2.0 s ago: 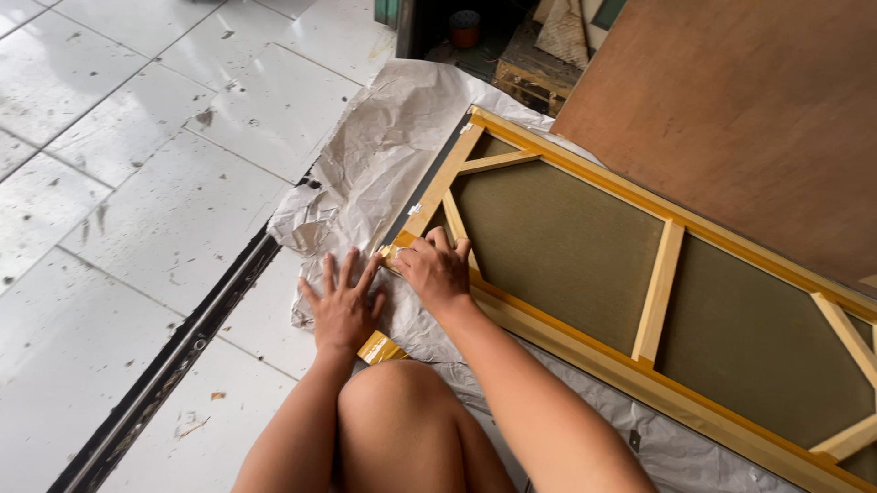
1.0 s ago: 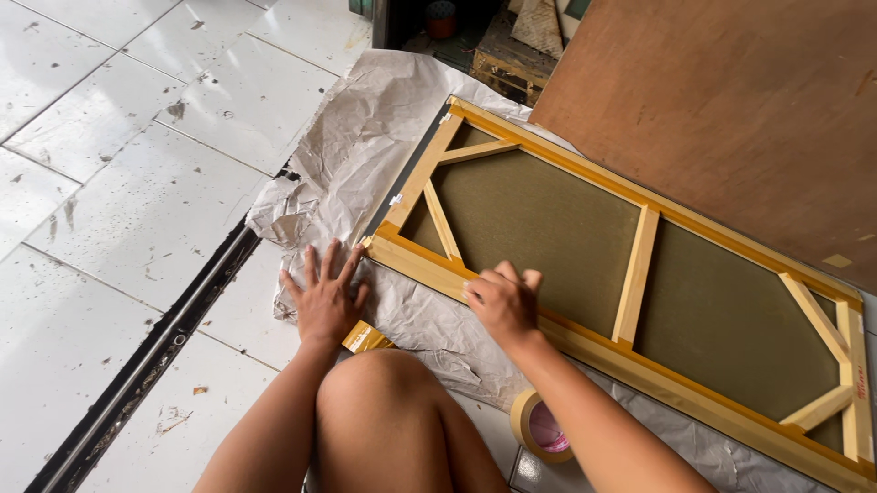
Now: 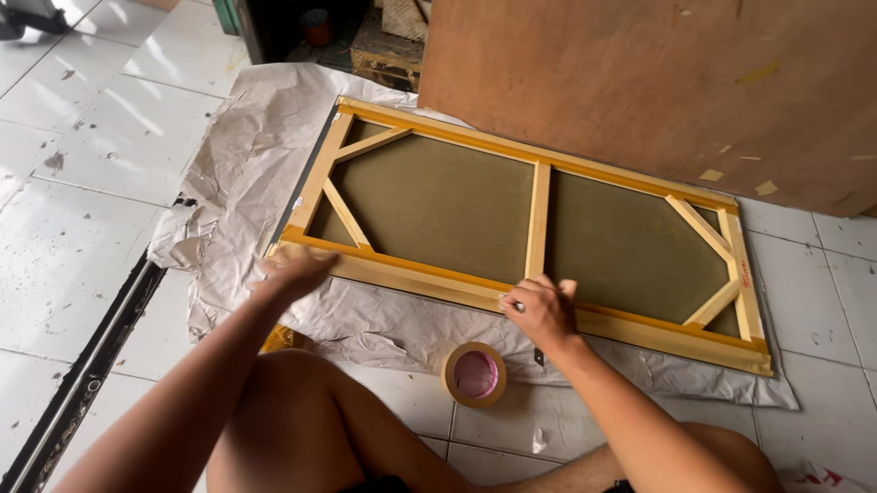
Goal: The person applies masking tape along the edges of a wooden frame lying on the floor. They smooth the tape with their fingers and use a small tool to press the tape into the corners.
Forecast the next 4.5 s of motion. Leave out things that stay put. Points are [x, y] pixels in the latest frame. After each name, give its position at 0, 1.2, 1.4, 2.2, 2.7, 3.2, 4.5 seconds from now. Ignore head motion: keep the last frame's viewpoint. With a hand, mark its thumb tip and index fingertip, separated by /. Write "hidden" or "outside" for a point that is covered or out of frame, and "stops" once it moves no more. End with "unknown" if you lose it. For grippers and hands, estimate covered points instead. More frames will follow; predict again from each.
small white-tipped pressing tool: [511, 303] [702, 350] [711, 350] [711, 353] [765, 361] [770, 360] [779, 376]
left hand: [350, 254]/[306, 242] [530, 280]/[499, 264] [572, 300]/[540, 262] [615, 324]/[578, 283] stops
right hand: [508, 299]/[511, 307] [701, 344]/[706, 353] [709, 343]/[715, 356] [719, 366]/[707, 352] [769, 385]/[767, 359] [767, 377]/[771, 358] [759, 392]/[780, 381]

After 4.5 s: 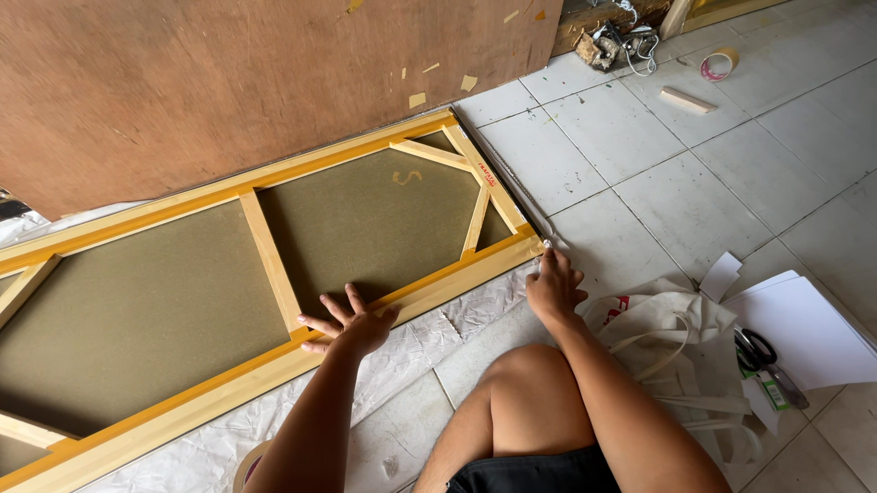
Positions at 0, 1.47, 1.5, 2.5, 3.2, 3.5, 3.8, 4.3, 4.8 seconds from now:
small white-tipped pressing tool: [544, 251] [441, 297] [438, 296] [383, 362] [365, 311] [235, 377] [258, 374] [325, 339] [266, 362]
left hand: [394, 310]/[347, 289] [392, 316]/[349, 292] [391, 317]/[350, 294] [274, 480]/[252, 441] [291, 448]/[263, 412] [285, 437]/[239, 402] [263, 440]/[211, 407] [274, 435]/[224, 400] [271, 434]/[218, 404]
right hand: [537, 276]/[549, 253] [440, 303]/[446, 303] [437, 302]/[444, 300] [392, 369]/[378, 360] [370, 322]/[360, 317] [242, 387]/[231, 390] [264, 378]/[255, 373] [330, 349]/[324, 346] [276, 373]/[272, 372]

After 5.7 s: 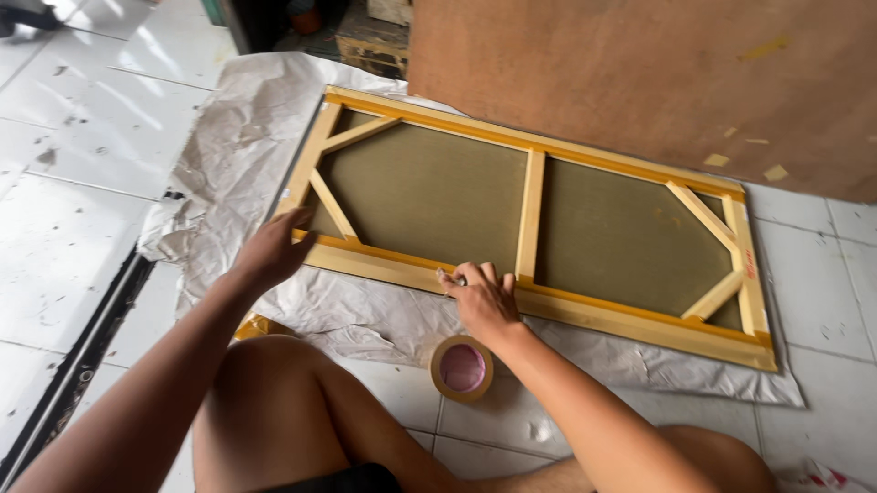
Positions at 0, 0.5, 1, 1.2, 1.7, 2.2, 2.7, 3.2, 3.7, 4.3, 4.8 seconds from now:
small white-tipped pressing tool: [449, 278] [304, 249] [267, 250] [272, 255] [343, 274] [348, 276] [403, 282] [589, 330] [565, 319] [585, 311] [540, 296]
left hand: [315, 235]/[312, 210] [272, 290]/[250, 245] [272, 295]/[253, 255] [275, 294]/[254, 253] [274, 293]/[267, 254] [274, 291]/[263, 249] [290, 257]/[281, 250] [486, 328]/[497, 278] [529, 360]/[512, 288] [521, 357]/[511, 286] [520, 354]/[510, 286]
right hand: [460, 291]/[440, 286] [323, 257]/[305, 258] [281, 256]/[264, 256] [287, 265]/[263, 254] [363, 283]/[334, 272] [367, 290]/[339, 275] [414, 289]/[399, 288] [597, 342]/[584, 336] [555, 364]/[563, 320] [579, 351]/[585, 309] [539, 326]/[539, 294]

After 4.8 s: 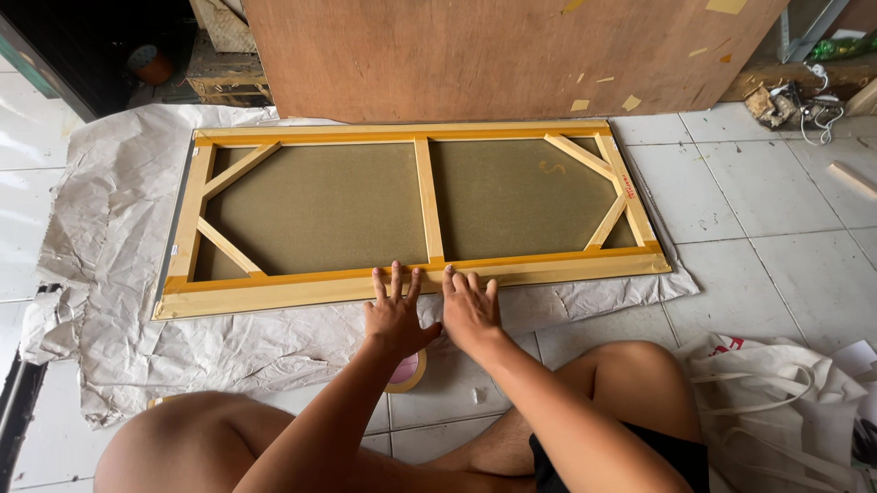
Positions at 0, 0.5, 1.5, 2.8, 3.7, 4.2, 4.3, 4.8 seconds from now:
small white-tipped pressing tool: [448, 271] [600, 259] [652, 250] [543, 288] hidden hidden hidden [249, 335]
left hand: [442, 330]/[416, 271] [482, 325]/[461, 279] [540, 320]/[528, 261] [518, 329]/[513, 283] [240, 356]/[252, 337] [111, 427]/[117, 430] [118, 420]/[119, 426] [204, 378]/[193, 348]
right hand: [454, 299]/[448, 270] [596, 286]/[602, 256] [630, 279]/[650, 249] [510, 321]/[539, 286] [227, 386]/[227, 388] [86, 423]/[106, 450] [102, 412]/[116, 421] [241, 354]/[235, 327]

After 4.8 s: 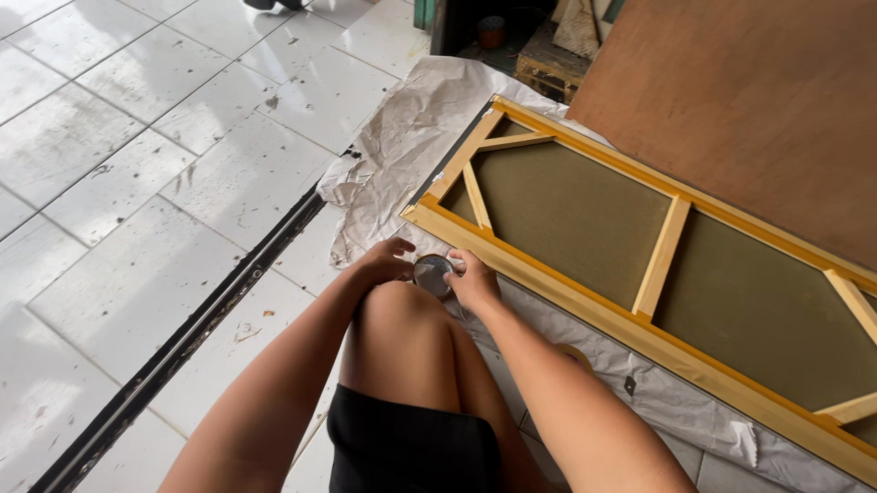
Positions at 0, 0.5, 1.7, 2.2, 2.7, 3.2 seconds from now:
masking tape roll with pink core: [573, 359] [573, 359] [575, 285] [581, 272] [577, 274] [815, 339]
shiny amber packing tape roll: [433, 275] [601, 304] [543, 267] [547, 254] [538, 255] [747, 265]
small white-tipped pressing tool: [458, 266] hidden hidden hidden hidden outside
left hand: [413, 275]/[415, 248] [626, 308]/[577, 303] [562, 291]/[545, 290] [567, 277]/[552, 277] [558, 280]/[544, 277] [760, 315]/[729, 304]
right hand: [445, 275]/[450, 253] [616, 313]/[613, 318] [575, 284]/[572, 289] [543, 296]/[545, 296] [594, 297]/[592, 300] outside

